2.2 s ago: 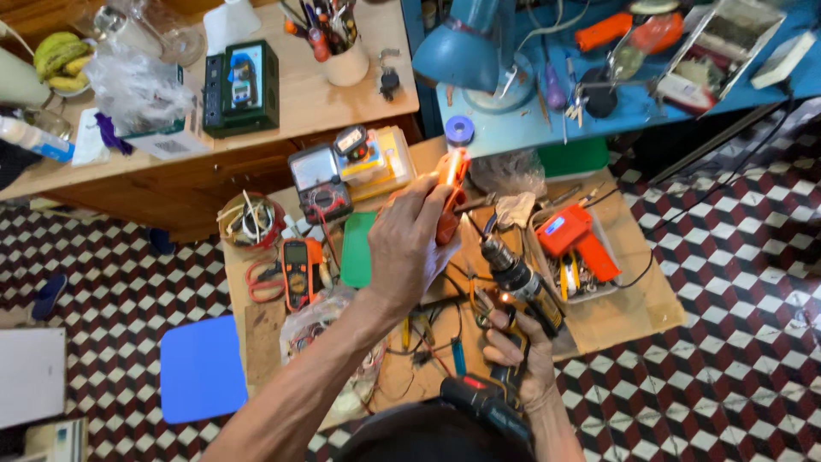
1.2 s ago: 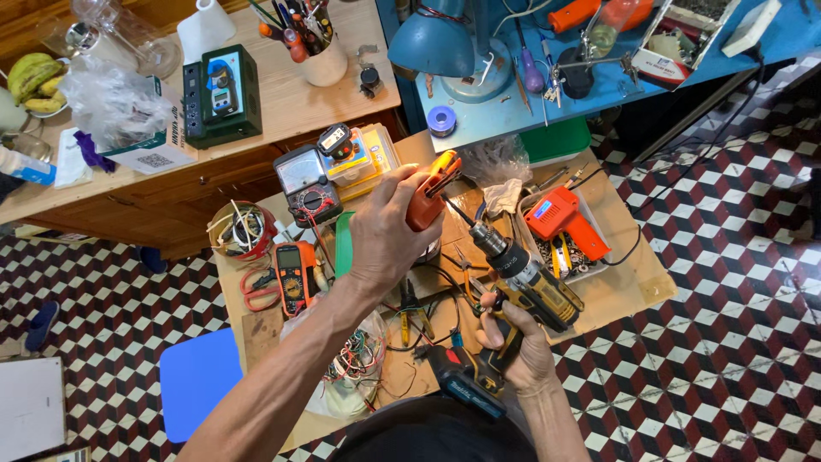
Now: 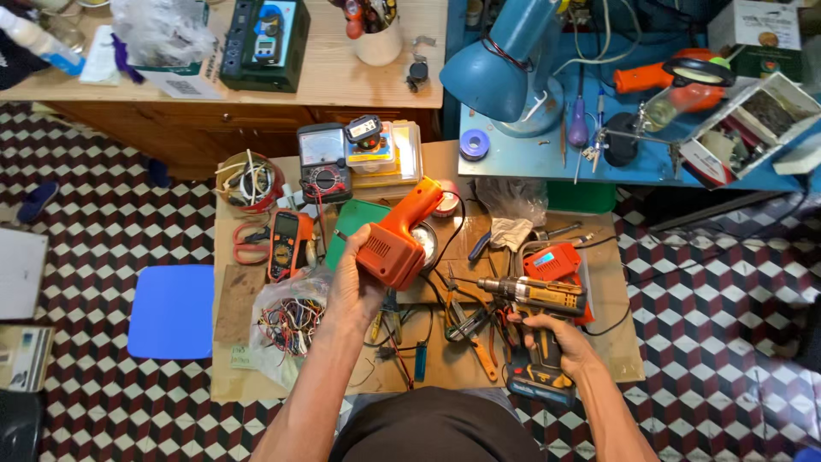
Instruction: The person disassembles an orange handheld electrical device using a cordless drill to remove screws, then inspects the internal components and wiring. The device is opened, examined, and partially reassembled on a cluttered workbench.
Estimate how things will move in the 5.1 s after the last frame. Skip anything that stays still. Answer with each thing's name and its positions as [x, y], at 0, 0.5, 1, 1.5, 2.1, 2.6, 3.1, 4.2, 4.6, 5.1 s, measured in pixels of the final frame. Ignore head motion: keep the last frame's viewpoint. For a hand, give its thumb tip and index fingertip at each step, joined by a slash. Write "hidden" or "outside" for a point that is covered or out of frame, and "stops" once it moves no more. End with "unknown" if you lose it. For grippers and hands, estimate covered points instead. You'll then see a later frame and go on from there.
orange soldering gun: [399, 239] [404, 244] [405, 237] [406, 237] [408, 260] [412, 264] [410, 272] [390, 301] [386, 303] [407, 306]
yellow and black cordless drill: [541, 312] [505, 277] [497, 282] [489, 280] stops
left hand: [363, 228]/[371, 227] [371, 238]/[390, 238] [371, 233]/[390, 232] [377, 237]/[382, 228] [386, 264]/[365, 247] [427, 252]/[392, 216] [424, 246]/[403, 221] [414, 265]/[414, 243] [411, 256]/[414, 248] [433, 243]/[435, 260]
right hand: [528, 319]/[517, 316] [488, 285]/[502, 291] [480, 292]/[502, 303] [410, 249]/[409, 247] [404, 294]/[425, 261] [410, 309]/[428, 266] [401, 317]/[424, 271] [396, 334]/[404, 299] [396, 335]/[405, 302] [414, 325]/[420, 302]

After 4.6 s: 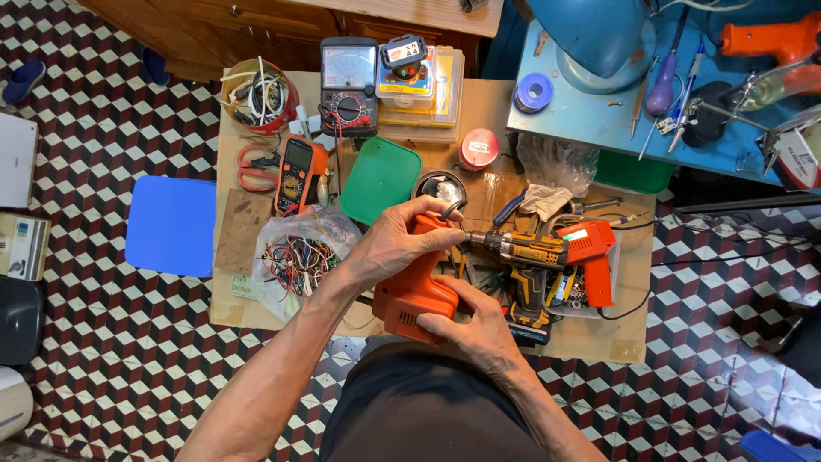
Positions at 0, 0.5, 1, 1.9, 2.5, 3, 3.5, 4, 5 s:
orange soldering gun: [417, 282] [439, 286] [527, 246] [561, 246] [507, 200] [469, 181] [466, 186] [462, 206] [441, 201]
plastic box with green lid: [380, 180] [380, 180] [392, 183] [379, 199] [436, 197] [411, 194] stops
left hand: [459, 238]/[459, 223] [487, 223]/[479, 238] [379, 212]/[375, 229] [382, 224]/[398, 229] [414, 210]/[415, 214] [440, 193]/[452, 188] [447, 190]/[450, 180] [443, 185]/[456, 197] [427, 226]/[430, 147]
right hand: [426, 321]/[435, 277] [445, 309]/[449, 277] [539, 275]/[531, 261] [578, 273]/[567, 261] [517, 222]/[510, 208] [478, 200]/[474, 189] [498, 225]/[511, 203] [463, 242]/[450, 199] [433, 235]/[467, 161]

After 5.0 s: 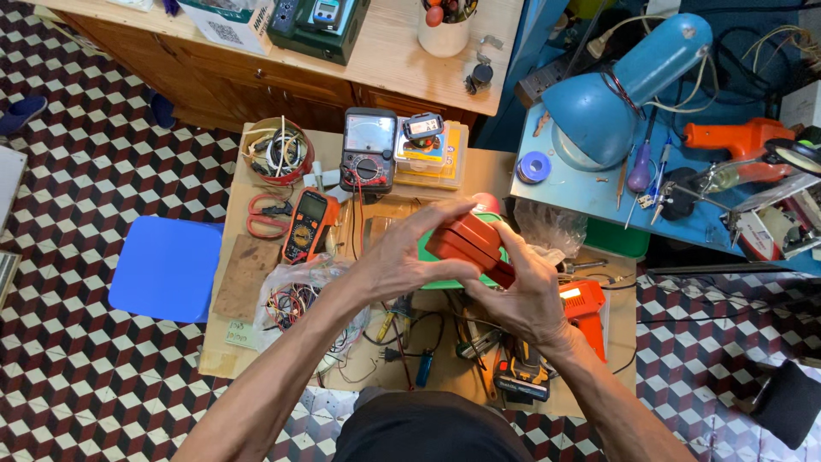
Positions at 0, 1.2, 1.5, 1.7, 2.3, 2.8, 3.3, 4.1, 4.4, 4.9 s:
orange soldering gun: [472, 246] [468, 222] [463, 234] [464, 230] [465, 217] [489, 221] [495, 223] [505, 227] [506, 226] [470, 257]
left hand: [467, 267]/[467, 201] [450, 152]/[469, 188] [406, 236]/[415, 248] [445, 266]/[458, 261] [449, 256]/[467, 252] [498, 263]/[472, 258] [503, 264]/[480, 245] [524, 270]/[484, 243] [527, 278]/[473, 235] [451, 198]/[477, 206]
right hand: [458, 276]/[493, 214] [448, 248]/[472, 212] [491, 222]/[481, 210] [497, 221]/[484, 215] [476, 209]/[494, 207] [527, 221]/[477, 208] [529, 225]/[482, 216] [531, 233]/[483, 223] [526, 234]/[477, 227] [488, 242]/[441, 239]

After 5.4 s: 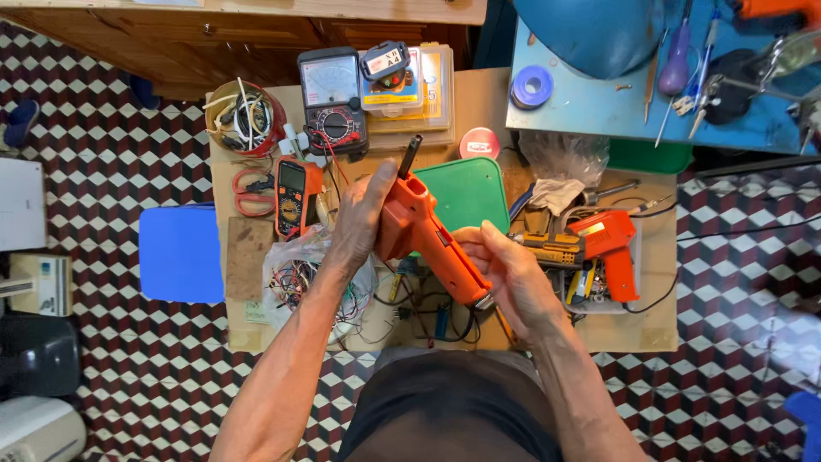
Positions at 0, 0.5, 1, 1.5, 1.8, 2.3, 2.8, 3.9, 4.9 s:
orange soldering gun: [423, 237] [434, 232] [439, 235] [437, 219] [456, 203] [458, 197] [451, 201] [440, 200] [447, 198]
yellow and black cordless drill: [554, 254] [554, 254] [554, 254] [554, 254] [554, 254] [554, 254] [554, 254] [544, 258] [724, 299]
left hand: [384, 169]/[412, 195] [405, 180]/[414, 185] [429, 176]/[422, 192] [422, 152]/[416, 188] [433, 141]/[417, 183] [450, 229]/[421, 163] [443, 230]/[414, 168] [396, 248]/[389, 238] [467, 240]/[480, 244]
right hand: [487, 228]/[450, 237] [462, 254]/[452, 248] [462, 250]/[452, 249] [485, 242]/[469, 237] [482, 255]/[506, 217] [484, 258]/[506, 227] [478, 259]/[501, 228] [533, 289]/[559, 284] [654, 327]/[662, 287]

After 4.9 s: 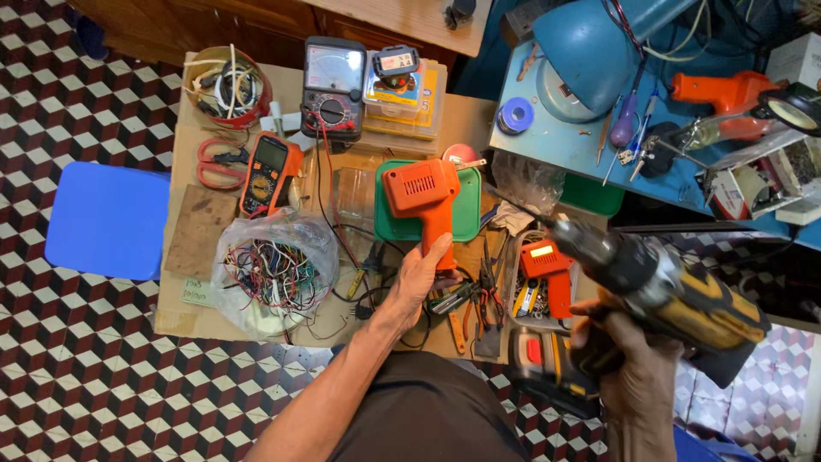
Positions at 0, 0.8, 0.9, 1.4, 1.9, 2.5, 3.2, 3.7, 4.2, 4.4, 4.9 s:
orange soldering gun: [426, 199] [421, 200] [420, 201] [421, 200] [422, 200] [429, 202] [438, 205] [442, 205] [442, 206] [444, 206] [456, 230]
yellow and black cordless drill: [648, 302] [574, 230] [572, 228] [512, 186] [525, 173] [536, 177] [552, 184] [562, 188] [589, 204] [651, 255] [554, 315]
left hand: [443, 238]/[449, 247] [435, 230]/[447, 252] [435, 230]/[447, 253] [438, 230]/[449, 255] [437, 230]/[448, 255] [426, 245]/[406, 234] [417, 226]/[422, 168] [419, 225]/[424, 163] [418, 223]/[427, 161] [417, 223]/[428, 159] [424, 226]/[437, 160]
right hand: [604, 316]/[608, 287] [541, 258]/[552, 234] [537, 255]/[547, 227] [510, 223]/[506, 177] [500, 224]/[489, 182] [507, 232]/[500, 184] [514, 236]/[509, 191] [518, 239]/[513, 192] [543, 252]/[547, 205] [602, 278]/[615, 245] [540, 314]/[533, 302]

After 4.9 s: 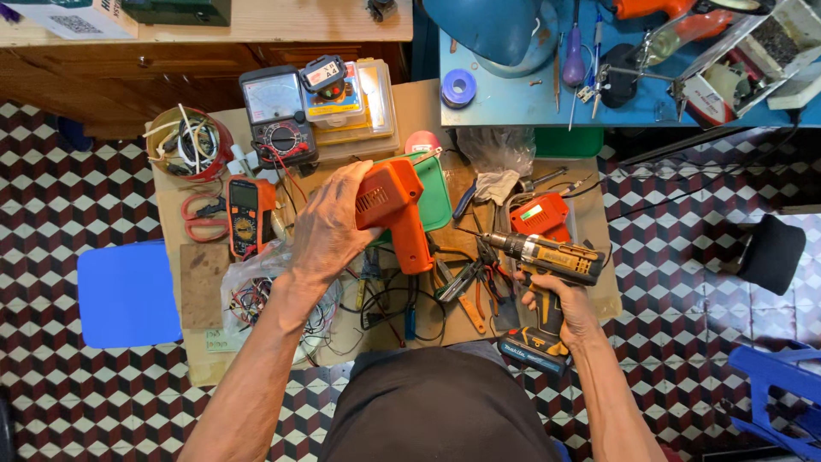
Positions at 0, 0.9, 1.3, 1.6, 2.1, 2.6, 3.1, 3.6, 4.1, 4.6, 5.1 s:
orange soldering gun: [408, 225] [383, 202] stops
yellow and black cordless drill: [549, 276] [531, 230] stops
orange plastic casing half: [389, 199] [371, 241] [371, 239] [370, 239] [370, 243] [365, 238] [363, 250] [361, 251] [364, 252] [352, 248] [350, 234]
left hand: [382, 228]/[369, 161] [372, 259]/[332, 219] [376, 259]/[333, 211] [379, 258]/[334, 212] [380, 250]/[332, 209] [377, 249]/[331, 204] [376, 254]/[332, 211] [378, 251]/[329, 221] [381, 255]/[330, 225] [368, 261]/[325, 221] [366, 267]/[363, 253]
right hand: [535, 278]/[527, 268] [527, 233]/[533, 231] [487, 258]/[494, 259] [427, 247]/[420, 235] [408, 247]/[396, 250] [402, 250]/[400, 238] [417, 236]/[414, 231] [422, 255]/[416, 253] [417, 263]/[406, 250] [373, 271]/[371, 247] [377, 261]/[373, 236]

